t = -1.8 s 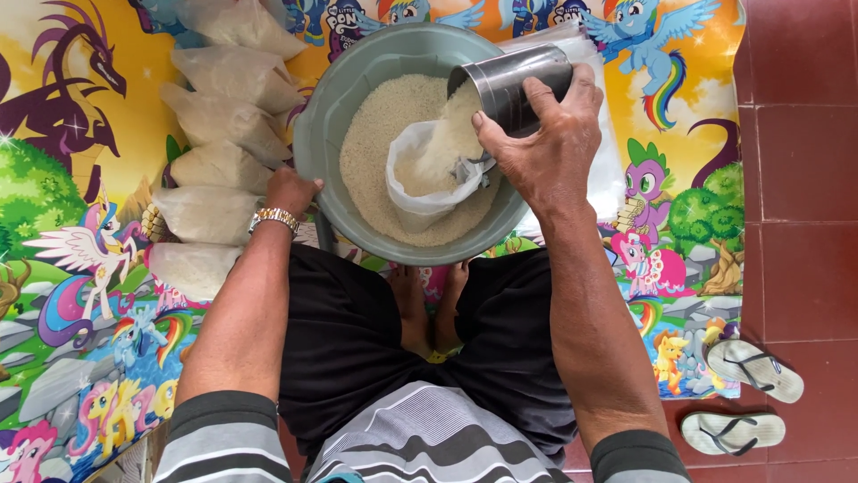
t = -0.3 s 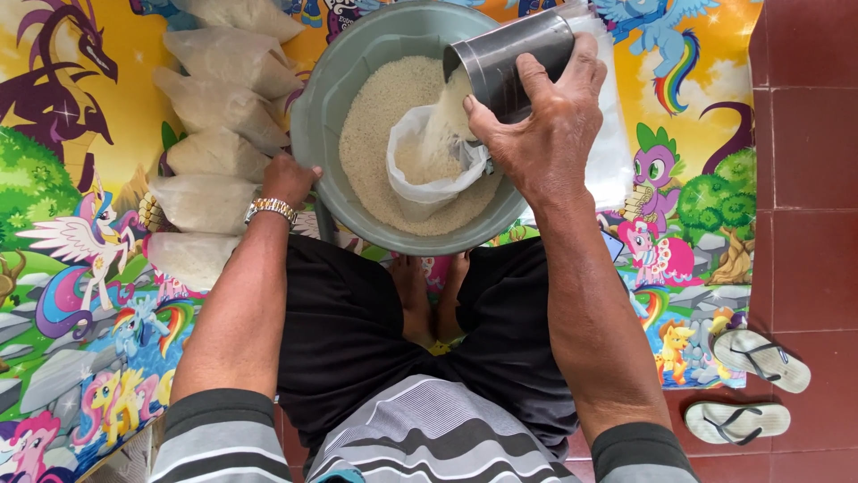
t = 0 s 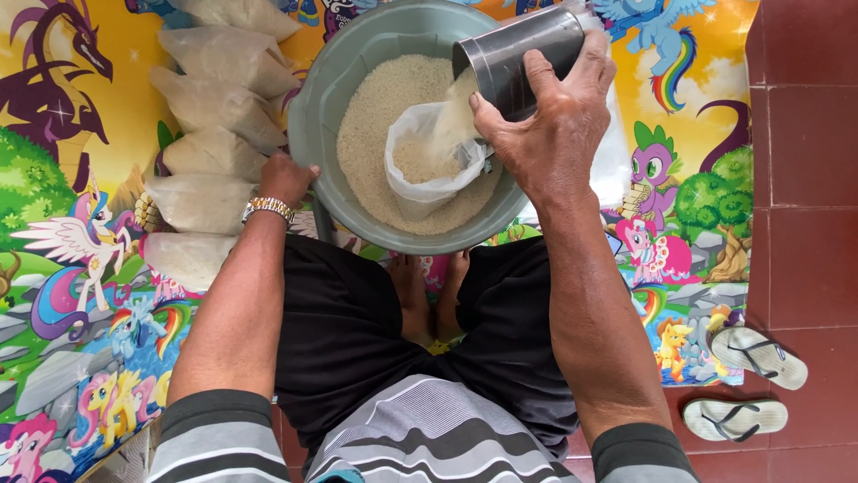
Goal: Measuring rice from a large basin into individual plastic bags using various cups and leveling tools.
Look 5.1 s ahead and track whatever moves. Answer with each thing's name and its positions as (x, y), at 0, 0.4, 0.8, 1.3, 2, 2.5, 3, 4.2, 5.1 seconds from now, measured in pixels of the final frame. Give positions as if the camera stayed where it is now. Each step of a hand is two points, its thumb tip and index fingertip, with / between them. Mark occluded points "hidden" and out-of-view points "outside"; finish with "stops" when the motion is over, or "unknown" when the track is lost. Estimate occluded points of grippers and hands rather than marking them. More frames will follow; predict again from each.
large dark metal measuring can: (519, 63) (516, 62) (511, 64) (519, 57) (510, 58) (515, 59) (511, 56) (515, 58) (497, 66)
right hand: (479, 96)/(523, 55) (476, 97)/(519, 53) (471, 102)/(513, 55) (479, 98)/(525, 50) (472, 99)/(515, 50) (474, 98)/(515, 52) (472, 97)/(515, 50) (476, 92)/(526, 43) (462, 95)/(505, 39)

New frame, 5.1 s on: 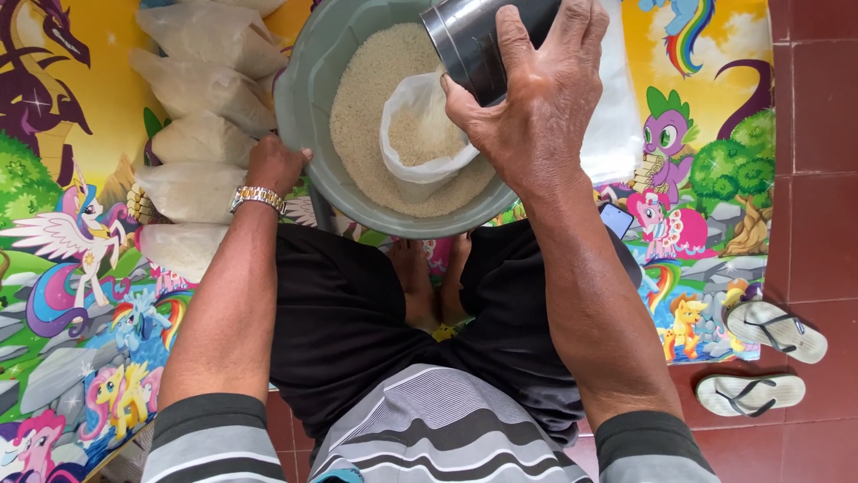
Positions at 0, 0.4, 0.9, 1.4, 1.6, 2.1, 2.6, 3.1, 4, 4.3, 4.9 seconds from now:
large dark metal measuring can: (489, 36) (488, 38) (492, 37) (488, 38) (492, 37) (488, 41) (491, 43) (486, 47) (479, 50) (477, 57) (506, 53)
right hand: (452, 70)/(497, 4) (451, 71)/(495, 2) (457, 66)/outside (454, 68)/outside (456, 66)/outside (457, 72)/outside (459, 72)/outside (457, 79)/outside (452, 82)/(491, 1) (449, 97)/(478, 11) (480, 85)/(522, 2)

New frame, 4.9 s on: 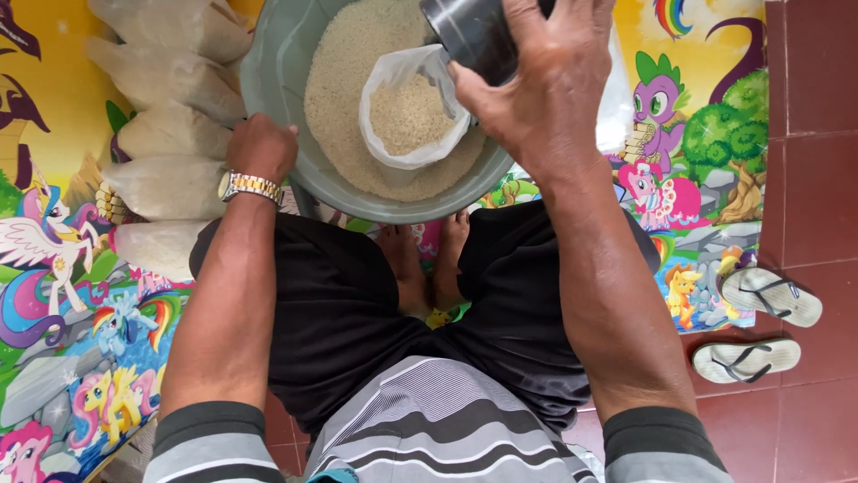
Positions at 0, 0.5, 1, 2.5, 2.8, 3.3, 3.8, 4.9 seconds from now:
large dark metal measuring can: (480, 27) (507, 28) (490, 33) (542, 38) (545, 40) (546, 44) (532, 56) (424, 154)
clear plastic bag of rice: (412, 111) (422, 109) (446, 119) (436, 115) (433, 109) (427, 117) (380, 111) (323, 96)
left hand: (291, 132)/(273, 144) (380, 86)/(368, 71) (400, 41)/(443, 51) (449, 136)/(429, 101) (429, 133)/(422, 119) (427, 138)/(413, 125) (364, 90)/(338, 97) (310, 77)/(290, 92)
right hand: (456, 64)/outside (464, 54)/outside (454, 77)/outside (488, 54)/(526, 15) (491, 57)/(527, 16) (490, 54)/(535, 25) (493, 77)/(533, 31) (454, 153)/(460, 142)

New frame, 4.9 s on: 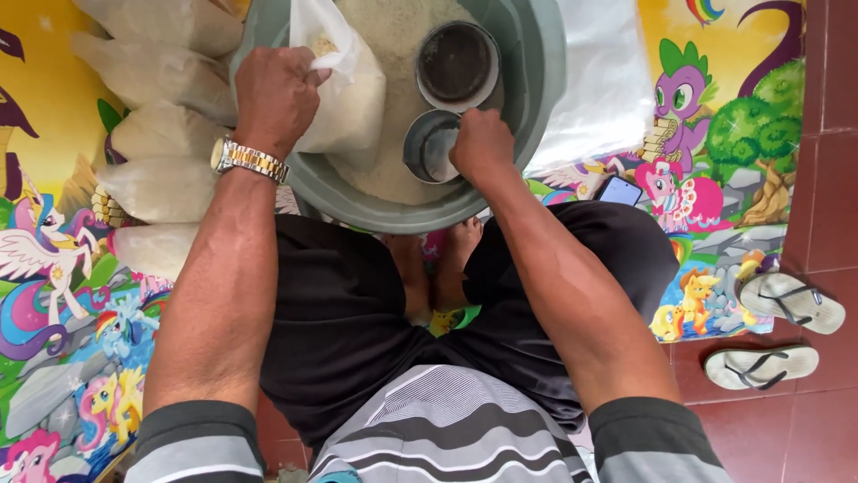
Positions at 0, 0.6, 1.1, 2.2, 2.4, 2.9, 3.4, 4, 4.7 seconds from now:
large dark metal measuring can: (436, 146) (487, 172) stops
clear plastic bag of rice: (335, 87) (372, 79) (388, 73) (466, 110) (464, 105) (452, 109) (453, 101) (446, 89) (446, 84)
left hand: (320, 69)/(301, 84) (359, 42)/(330, 52) (383, 5)/outside (451, 102)/(428, 101) (450, 100)/(428, 100) (433, 78)/(412, 60) (395, 124)/(380, 114) (362, 34)/(371, 23) (356, 42)/(366, 48)
right hand: (466, 144)/(471, 133) (441, 50)/(405, 65) (434, 82)/(374, 86) (542, 73)/(530, 62) (575, 9)/outside (484, 54)/(500, 44) (509, 39)/(512, 42) (539, 55)/(526, 43) (543, 20)/(561, 8)

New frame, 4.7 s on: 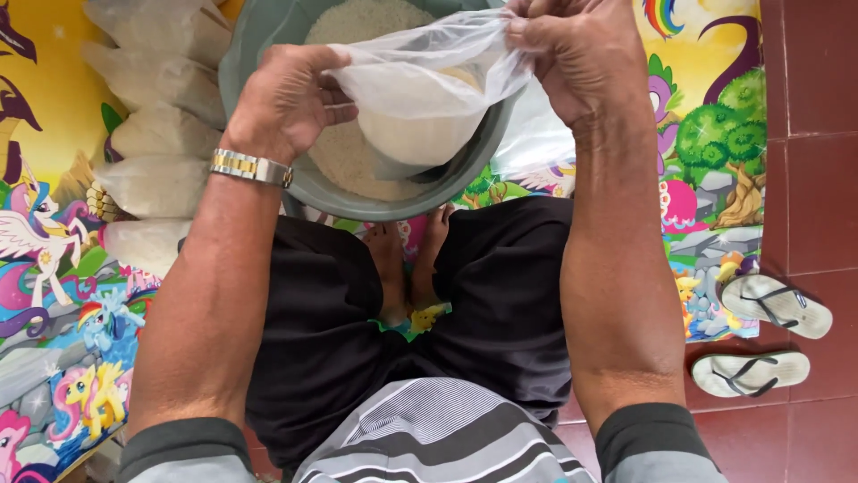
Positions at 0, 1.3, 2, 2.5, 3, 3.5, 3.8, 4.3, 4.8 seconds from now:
clear plastic bag of rice: (422, 97) (412, 80) (417, 75) (418, 84) (407, 89) (418, 78) (408, 77) (409, 85) (422, 92)
left hand: (334, 55)/(346, 62) (254, 50)/(253, 13) (325, 41)/(311, 24) (355, 103)/(350, 88) (331, 72)/(323, 109) (353, 85)/(357, 86) (327, 77)/(342, 98) (309, 73)/(322, 77) (386, 109)/(379, 102)
right hand: (513, 36)/(529, 25) (538, 40)/outside (511, 0)/outside (458, 64)/(451, 48) (473, 81)/(468, 40) (480, 43)/(489, 32) (479, 115)/(460, 69) (486, 83)/(488, 64) (485, 79)/(484, 74)

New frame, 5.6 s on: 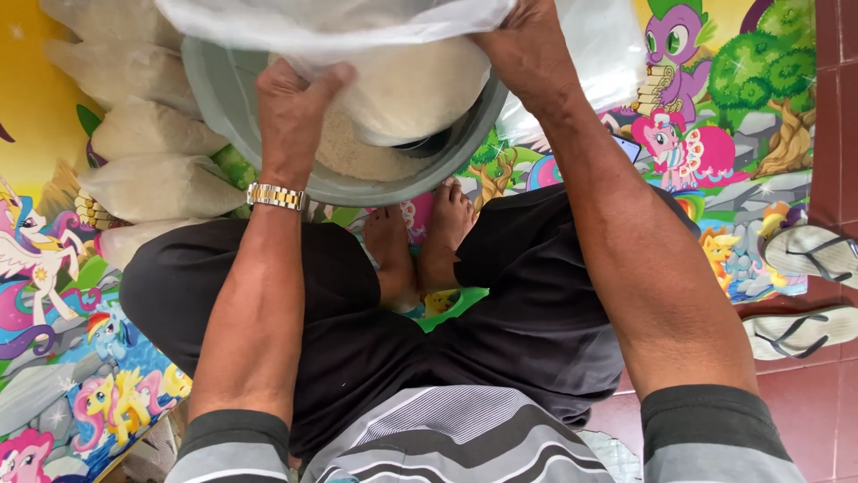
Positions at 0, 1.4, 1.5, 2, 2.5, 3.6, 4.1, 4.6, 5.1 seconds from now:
clear plastic bag of rice: (399, 64) (411, 82) (399, 83) (392, 78) (374, 72) (404, 74) (406, 77) (396, 83) (385, 90)
left hand: (351, 76)/(327, 78) (333, 68)/(337, 85) (335, 70)/(339, 84) (316, 112)/(332, 109) (346, 127)/(371, 142) (311, 43)/(333, 47) (335, 59)/(347, 76) (330, 55)/(334, 76) (335, 123)/(357, 129)

